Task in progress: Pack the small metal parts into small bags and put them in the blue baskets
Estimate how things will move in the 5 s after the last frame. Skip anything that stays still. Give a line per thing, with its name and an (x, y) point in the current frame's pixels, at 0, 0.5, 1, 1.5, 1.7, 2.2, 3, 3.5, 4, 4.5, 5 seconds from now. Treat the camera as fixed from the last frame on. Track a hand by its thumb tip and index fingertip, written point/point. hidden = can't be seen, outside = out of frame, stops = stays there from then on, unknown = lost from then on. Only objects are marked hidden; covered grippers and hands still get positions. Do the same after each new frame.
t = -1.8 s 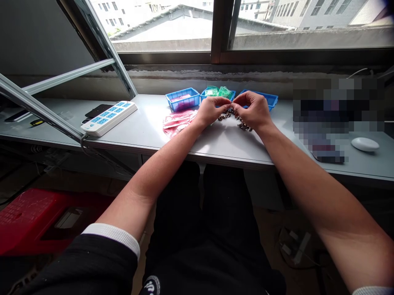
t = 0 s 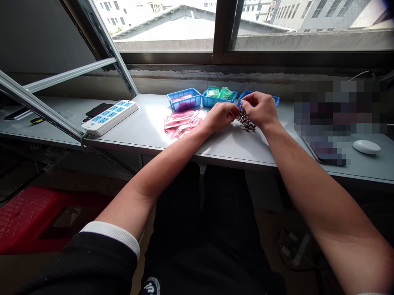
left hand: (231, 116)/(239, 117) (228, 110)/(238, 96) (239, 106)/(237, 109) (229, 111)/(236, 108) (230, 110)/(236, 103) (237, 106)/(236, 108) (234, 104)/(234, 100) (230, 110)/(236, 107) (230, 109)/(237, 103) (242, 128)/(250, 130) (232, 114)/(239, 110)
right hand: (238, 103)/(240, 104) (231, 113)/(234, 107) (233, 109)/(236, 107) (233, 110)/(236, 109) (231, 113)/(235, 109) (232, 112)/(235, 109) (232, 110)/(233, 106) (233, 110)/(234, 108) (234, 107)/(238, 104) (253, 91)/(256, 93) (235, 104)/(240, 105)

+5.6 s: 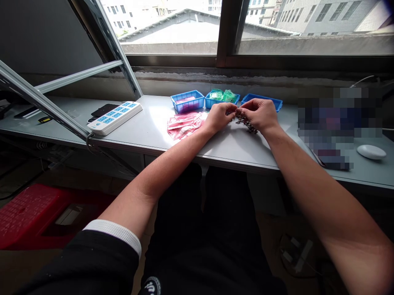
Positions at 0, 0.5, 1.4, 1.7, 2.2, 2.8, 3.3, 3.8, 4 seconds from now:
left hand: (236, 114)/(240, 111) (237, 109)/(240, 105) (233, 111)/(240, 96) (241, 107)/(240, 109) (234, 113)/(240, 103) (244, 129)/(251, 117) (221, 103)/(223, 102) (214, 116)/(210, 111) (213, 116)/(214, 109)
right hand: (233, 110)/(240, 111) (234, 112)/(237, 110) (239, 116)/(237, 108) (239, 113)/(238, 109) (238, 114)/(238, 111) (252, 98)/(257, 97) (250, 98)/(256, 96) (247, 98)/(252, 99) (247, 98)/(251, 99)

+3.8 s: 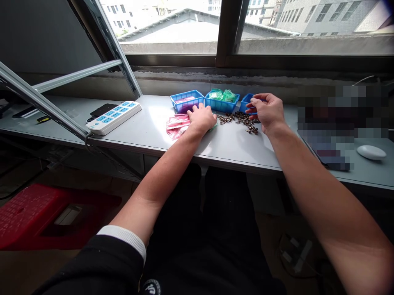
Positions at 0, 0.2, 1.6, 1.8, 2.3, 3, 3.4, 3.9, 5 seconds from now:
small pink plastic bag: hidden (202, 115) (241, 103) (238, 107) (234, 99) (237, 101) (240, 101) (237, 101) (239, 104)
left hand: (214, 116)/(210, 111) (213, 116)/(214, 109) (236, 87)/(233, 90) (237, 88)/(236, 98) (229, 97)/(224, 88) (228, 100)/(229, 97) (229, 101)/(230, 97) (222, 100)/(230, 99) (230, 99)/(231, 98)
right hand: (247, 98)/(251, 99) (246, 98)/(251, 99) (239, 100)/(247, 98) (239, 103)/(244, 99) (243, 96)/(246, 95) (239, 106)/(245, 99) (237, 107)/(245, 102) (247, 101)/(245, 100) (239, 107)/(246, 97)

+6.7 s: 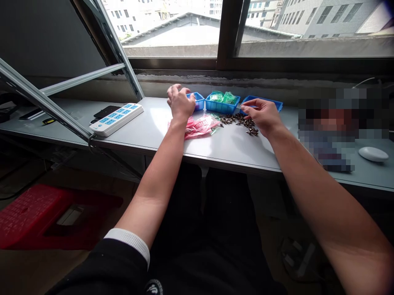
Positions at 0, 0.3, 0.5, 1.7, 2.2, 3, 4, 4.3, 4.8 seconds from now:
small pink plastic bag: hidden hidden (207, 124) (222, 106) (226, 118) (237, 101) stops
left hand: (199, 95)/(195, 96) (217, 119)/(213, 114) (215, 120)/(213, 113) (223, 94)/(218, 87) (236, 105)/(231, 95) (227, 102)/(224, 93) (223, 99)/(228, 101) (227, 104)/(226, 91) (229, 101)/(227, 99)
right hand: (237, 107)/(241, 107) (236, 107)/(241, 107) (236, 107)/(241, 108) (227, 110)/(233, 107) (230, 108)/(233, 109) (236, 106)/(246, 101) (246, 104)/(244, 102) (240, 107)/(250, 98) (243, 107)/(245, 104)

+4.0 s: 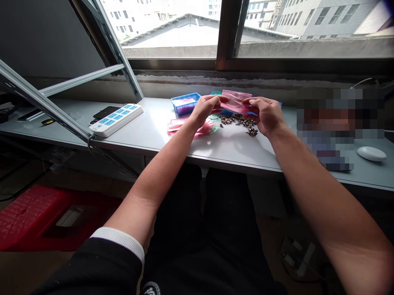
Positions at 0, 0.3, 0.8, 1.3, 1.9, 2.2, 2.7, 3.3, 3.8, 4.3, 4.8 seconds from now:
small pink plastic bag: (235, 102) (235, 103) (234, 101) (233, 103) (234, 103) (238, 102) (235, 103) (235, 105) (234, 104) (217, 103) (201, 102)
left hand: (223, 100)/(228, 101) (227, 104)/(226, 92) (229, 102)/(227, 100) (222, 99)/(227, 102) (228, 106)/(224, 85) (228, 105)/(228, 96) (220, 103)/(229, 102) (224, 107)/(226, 99) (219, 108)/(227, 103) unknown
right hand: (245, 105)/(244, 102) (240, 107)/(250, 98) (243, 108)/(245, 104) (244, 110)/(242, 106) (239, 108)/(247, 103) (238, 109)/(244, 104) (248, 108)/(243, 105) (241, 109)/(244, 103) (247, 111)/(241, 107) (245, 108)/(246, 103) (243, 108)/(244, 106)

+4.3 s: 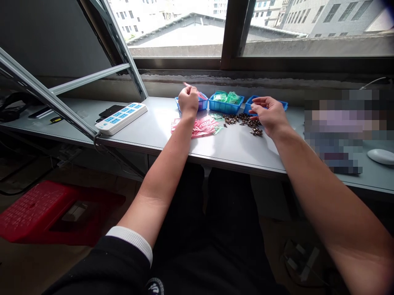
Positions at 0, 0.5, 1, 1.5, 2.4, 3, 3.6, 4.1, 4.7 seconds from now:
small pink plastic bag: (223, 102) (206, 101) (191, 100) stops
right hand: (250, 108)/(252, 102) (248, 108)/(250, 106) (245, 121)/(238, 120) (243, 121)/(239, 121) (239, 109)/(242, 108) (240, 111)/(240, 109) (239, 111)/(241, 107) (236, 114)/(240, 112) (237, 116)/(240, 111)

